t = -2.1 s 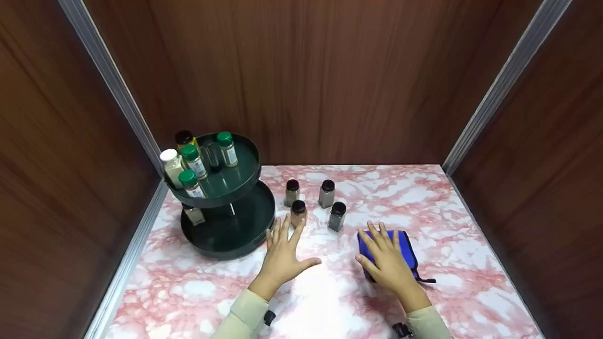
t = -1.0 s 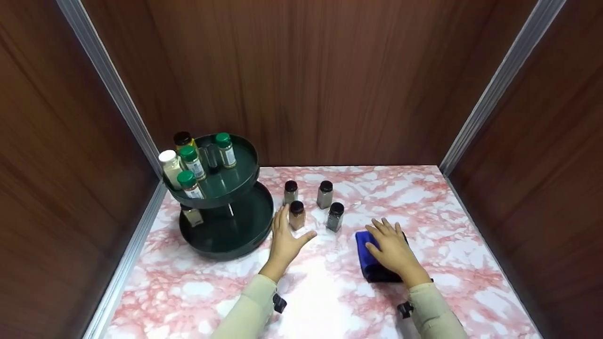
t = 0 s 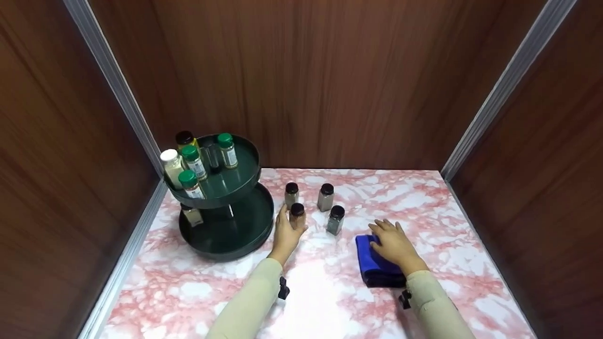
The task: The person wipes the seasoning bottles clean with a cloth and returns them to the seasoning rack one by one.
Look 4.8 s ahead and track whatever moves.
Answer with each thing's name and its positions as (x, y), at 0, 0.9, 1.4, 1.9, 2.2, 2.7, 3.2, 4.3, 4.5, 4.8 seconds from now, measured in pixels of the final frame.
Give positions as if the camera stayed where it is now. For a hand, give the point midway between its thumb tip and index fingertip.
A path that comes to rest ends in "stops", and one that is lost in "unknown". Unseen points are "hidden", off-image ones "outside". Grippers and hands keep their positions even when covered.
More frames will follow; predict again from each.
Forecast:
black-capped jar of brown seasoning: (297, 216) (297, 214) (296, 216) (305, 227) (309, 235) (315, 253) (315, 261) (315, 265) stops
blue cloth with black trim: (380, 260) (380, 260) (380, 260) (380, 260) (380, 260) (381, 261) (383, 262) (376, 256) (369, 247) (359, 244)
left hand: (301, 211) (303, 212) (304, 215) (314, 227) (318, 234) (323, 252) (324, 261) (323, 267) stops
right hand: (374, 231) (377, 230) (377, 231) (376, 235) (377, 236) (378, 239) (383, 243) (383, 238) (379, 232) (370, 226)

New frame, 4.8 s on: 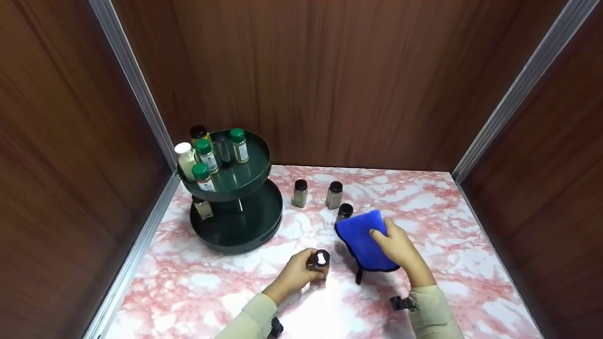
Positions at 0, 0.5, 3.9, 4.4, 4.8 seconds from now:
blue cloth with black trim: (367, 241) (349, 244) (319, 250) (315, 256) (320, 257)
right hand: (378, 225) (363, 226) (322, 254) (317, 270) (323, 269)

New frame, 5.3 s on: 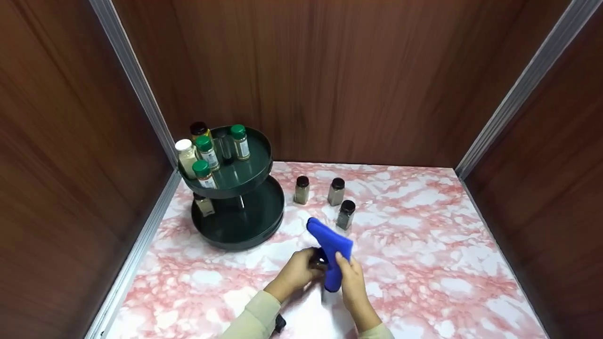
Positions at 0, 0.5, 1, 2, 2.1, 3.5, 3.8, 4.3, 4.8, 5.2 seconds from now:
blue cloth with black trim: (332, 250) (337, 258) (339, 248) (338, 247) (337, 253) (345, 261) (348, 261) (351, 259) (352, 258) (347, 256)
right hand: (339, 248) (345, 252) (349, 242) (348, 241) (347, 247) (353, 256) (357, 256) (362, 253) stops

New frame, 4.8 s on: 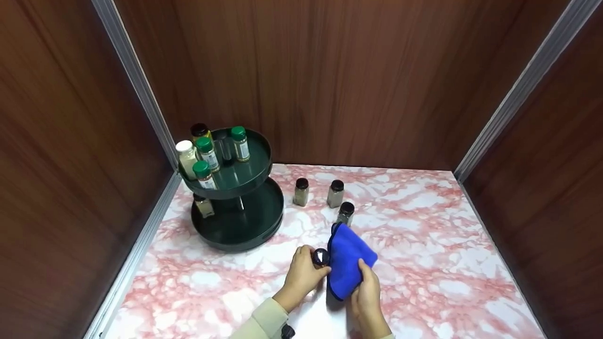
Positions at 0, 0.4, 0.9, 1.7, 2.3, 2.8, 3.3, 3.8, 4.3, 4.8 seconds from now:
blue cloth with black trim: (351, 259) (346, 257) (341, 251) (336, 259) (331, 251) (332, 246) (335, 256) (328, 243) (335, 254) (338, 252)
right hand: (361, 254) (358, 252) (353, 247) (344, 253) (340, 248) (343, 241) (343, 251) (339, 241) (342, 251) (348, 250)

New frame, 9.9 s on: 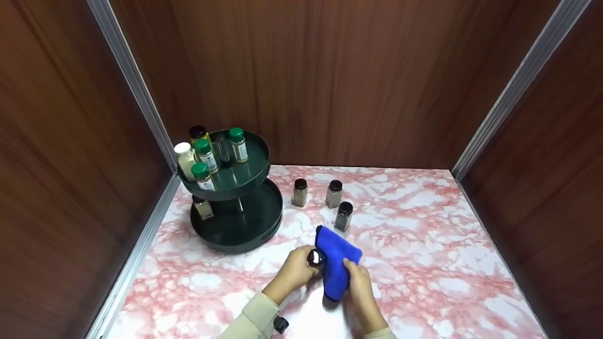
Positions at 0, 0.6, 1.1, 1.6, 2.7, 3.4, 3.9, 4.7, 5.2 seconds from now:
blue cloth with black trim: (337, 259) (341, 256) (342, 253) (333, 249) (326, 250) (327, 249) (328, 244) (329, 254) (330, 247)
right hand: (346, 256) (351, 253) (351, 251) (343, 246) (335, 251) (334, 250) (339, 244) (336, 252) (339, 255)

